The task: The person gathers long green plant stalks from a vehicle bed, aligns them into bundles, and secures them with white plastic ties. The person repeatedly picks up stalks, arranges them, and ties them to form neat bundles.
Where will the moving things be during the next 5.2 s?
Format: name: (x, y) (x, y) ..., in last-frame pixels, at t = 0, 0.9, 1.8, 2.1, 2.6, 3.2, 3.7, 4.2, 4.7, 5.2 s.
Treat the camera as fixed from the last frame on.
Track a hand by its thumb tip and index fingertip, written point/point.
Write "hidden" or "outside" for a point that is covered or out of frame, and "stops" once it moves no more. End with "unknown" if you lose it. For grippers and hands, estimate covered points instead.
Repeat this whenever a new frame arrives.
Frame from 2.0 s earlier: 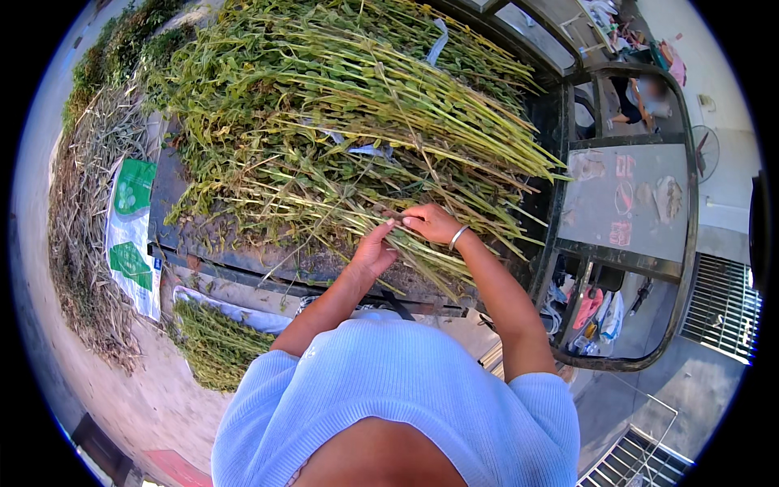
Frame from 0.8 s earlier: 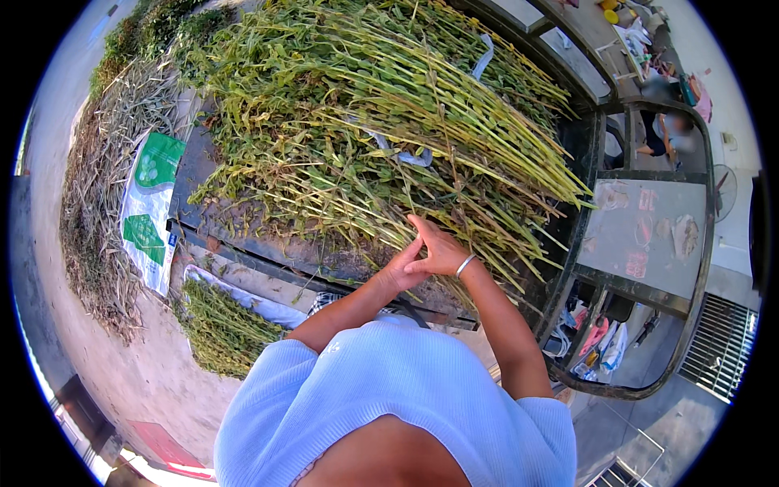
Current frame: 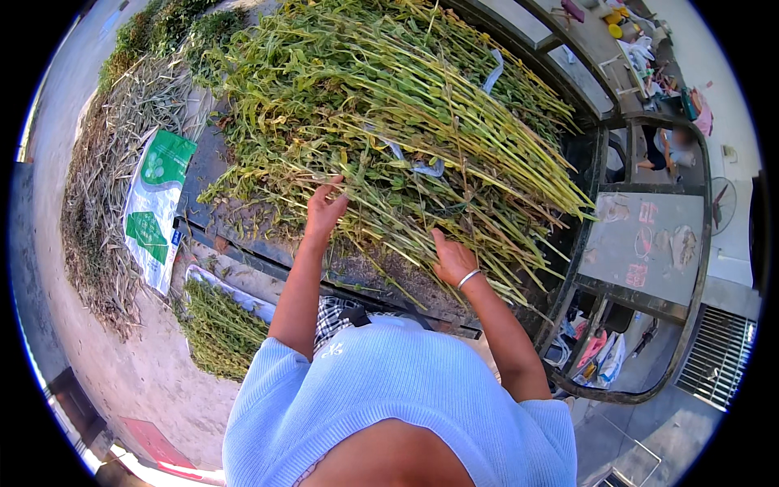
small bunch of green stalks: (387, 229) (387, 222) (403, 210) (396, 208) (407, 206) (426, 225) (426, 244) (466, 86) (493, 118) (487, 114)
thin dry weed stem: (326, 195) (182, 222) (258, 178) (201, 167) (200, 189) hidden hidden hidden hidden hidden
left hand: (345, 198)/(342, 182) (150, 220)/(159, 208) (274, 160)/(277, 161) (198, 166)/(214, 162) (207, 196)/(215, 177) (164, 227)/(164, 224) (379, 243)/(395, 202) (390, 44)/(396, 48) (445, 199)/(473, 165) (400, 178)/(407, 169)
right hand: (439, 264)/(437, 230) (445, 255)/(449, 227) (477, 264)/(480, 237) (475, 271)/(481, 246) (488, 274)/(491, 246) (484, 287)/(486, 257) (472, 297)/(478, 267) (535, 155)/(537, 127) (518, 161)/(520, 140) (523, 188)/(548, 172)

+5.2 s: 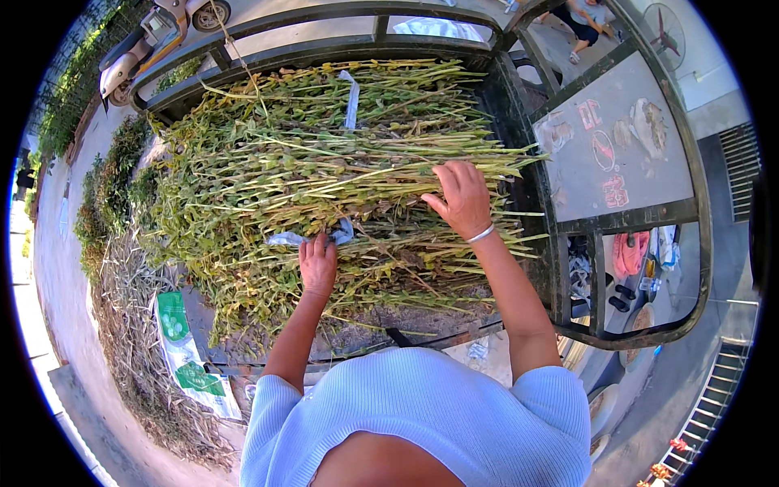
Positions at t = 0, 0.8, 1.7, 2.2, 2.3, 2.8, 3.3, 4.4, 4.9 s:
pair of stalks with green pods: hidden hidden hidden (407, 302) (407, 302) (406, 303) (425, 299) (463, 315) (515, 226)
left hand: (330, 252)/(330, 241) (326, 201)/(320, 144) (327, 200)/(325, 147) (326, 196)/(324, 146) (325, 195)/(324, 144) (324, 194)/(324, 145) (326, 192)/(324, 145) (346, 243)/(333, 208) (240, 292)/(199, 280)
right hand: (425, 201)/(437, 171) (417, 180)/(417, 144) (395, 173)/(405, 149) (424, 314)/(428, 304) (426, 313)/(428, 303) (427, 302)/(426, 292) (430, 294)/(427, 282) (512, 314)/(507, 292) unknown

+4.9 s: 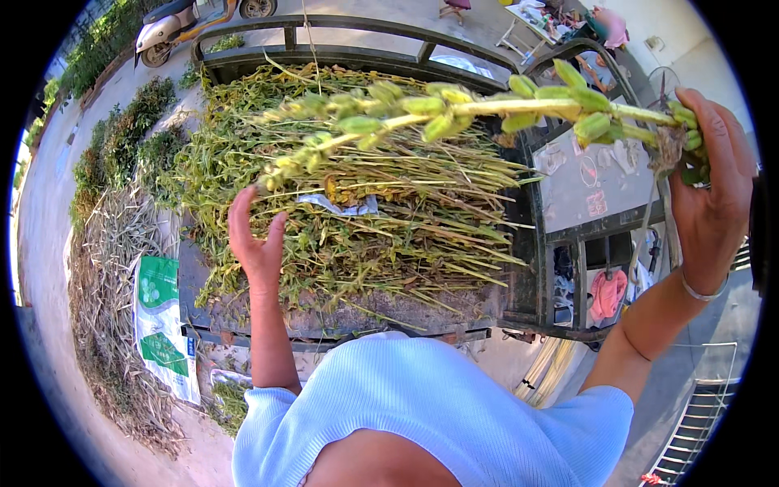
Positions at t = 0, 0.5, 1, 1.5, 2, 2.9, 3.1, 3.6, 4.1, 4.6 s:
pair of stalks with green pods: (536, 107) (413, 149) (431, 150) (432, 141) (417, 160) (406, 147) (406, 147) (406, 147) hidden hidden
white plastic tie strip: (341, 207) (341, 207) (341, 207) (341, 207) (341, 207) (341, 207) (341, 207) (341, 207) (341, 207) (387, 66)
left hand: (284, 213)/(253, 189) (371, 180)/(385, 126) (365, 169)/(377, 131) (344, 161)/(362, 137) (329, 150)/(346, 129) (363, 182)/(381, 139) (363, 181)/(382, 138) (375, 184)/(388, 137) (378, 182)/(384, 127) (379, 176)/(380, 136)
right hand: (686, 152)/(681, 93) (407, 160)/(416, 138) (396, 154)/(409, 142) (458, 157)/(469, 148) (538, 164)/(532, 167) (446, 222)/(450, 227) (396, 243)/(406, 233) (437, 168)/(443, 164) (379, 137)/(370, 137) (381, 112)/(393, 118)

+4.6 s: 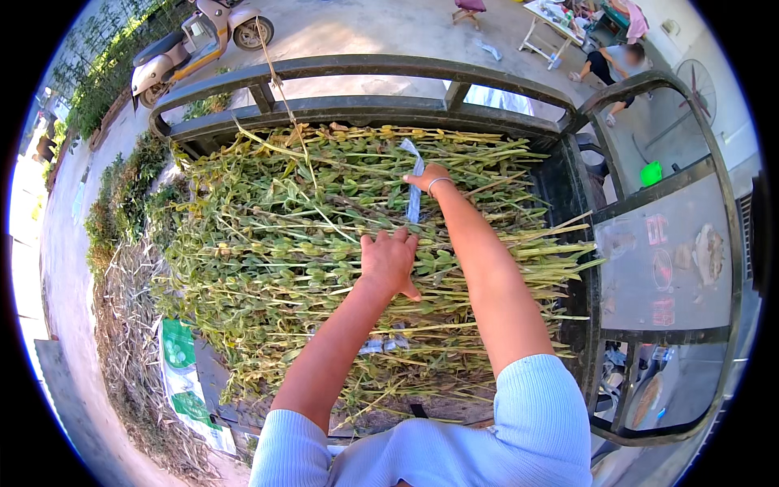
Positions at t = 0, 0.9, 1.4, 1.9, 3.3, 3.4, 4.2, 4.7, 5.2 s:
large bundle of green stalks: (396, 270) (396, 270) (396, 270) (377, 270) (394, 295) (396, 295) (408, 315) (391, 296) (384, 295)
white plastic tie strip: (415, 189) (424, 273) (416, 253) (433, 278) (423, 345) (424, 343) (362, 420) (421, 325) (415, 346)
left hand: (413, 297)/(410, 235) (391, 293)/(394, 255) (364, 343)/(363, 335) (385, 361)/(375, 357) (409, 332)/(416, 322) (409, 333)/(415, 325) (349, 436)/(379, 422) (408, 322)/(411, 340) (409, 327)/(418, 337)
right hand: (410, 179)/(425, 186) (409, 255)/(412, 254) (412, 251)/(413, 255) (421, 258)/(410, 262) (406, 360)/(406, 354) (406, 363)/(407, 357) (453, 363)/(459, 338) (443, 334)/(444, 300) (430, 351)/(435, 341)

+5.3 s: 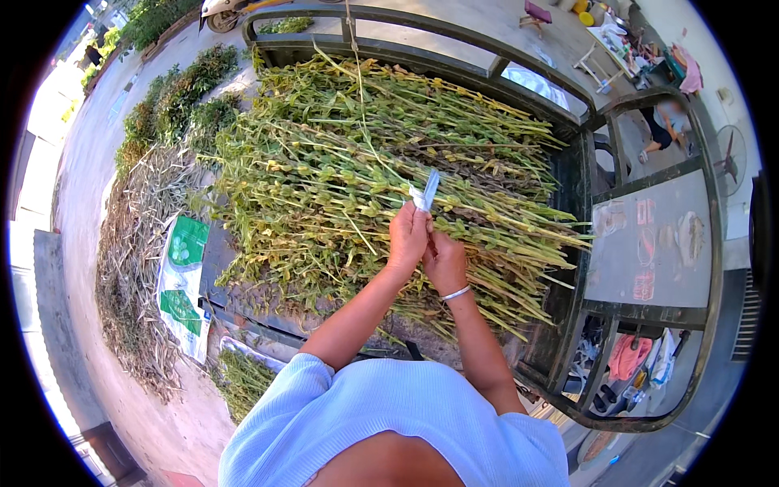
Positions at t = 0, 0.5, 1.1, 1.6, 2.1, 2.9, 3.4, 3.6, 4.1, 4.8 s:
large bundle of green stalks: (404, 205) (399, 209) (420, 205) (410, 205) (412, 189) (407, 202) (407, 205) (411, 206) (423, 211) (425, 221)
white plastic tie strip: (425, 196) (422, 185) (424, 191) (418, 211) (428, 206) (423, 216) (414, 226) (410, 224) (431, 204) (413, 234)
left hand: (422, 207)/(427, 218) (417, 192)/(418, 202) (411, 198)/(414, 207) (412, 231)/(414, 231) (410, 272)/(410, 265) (421, 264)/(422, 263) (383, 264)/(376, 257) (391, 257)/(379, 255) (433, 202)/(418, 212) (413, 222)/(410, 221)
right hand: (421, 249)/(426, 243) (370, 286)/(374, 297) (451, 346)/(457, 336) (447, 233)/(450, 201) (451, 221)/(465, 185) (445, 238)/(452, 198) (423, 232)/(422, 217) (421, 220)/(425, 216) (409, 232)/(419, 243) (403, 293)/(408, 290)

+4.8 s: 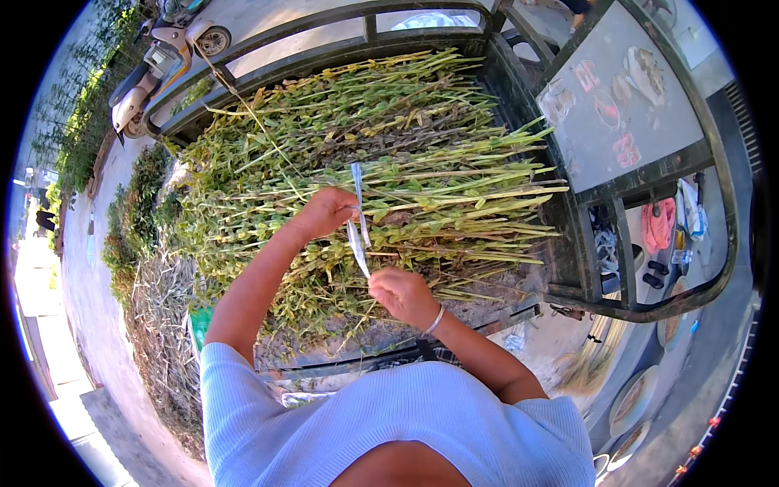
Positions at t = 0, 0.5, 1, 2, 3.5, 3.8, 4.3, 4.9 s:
white plastic tie strip: (358, 225) (363, 210) (367, 205) (357, 211) (355, 183) (355, 181) (366, 212) (368, 229)
left hand: (356, 213)/(353, 214) (360, 221)/(360, 216) (363, 200)/(361, 200) (356, 212)/(358, 209) (343, 157)/(342, 181) (341, 139)/(337, 159) (356, 177)/(349, 199) (376, 276)/(375, 268)
right hand: (374, 285)/(379, 279) (373, 219)/(363, 212) (370, 211)/(367, 217) (375, 236)/(379, 225) (359, 216)/(366, 228) (351, 252)/(365, 250) (373, 260)/(391, 267) (372, 247)/(382, 269)

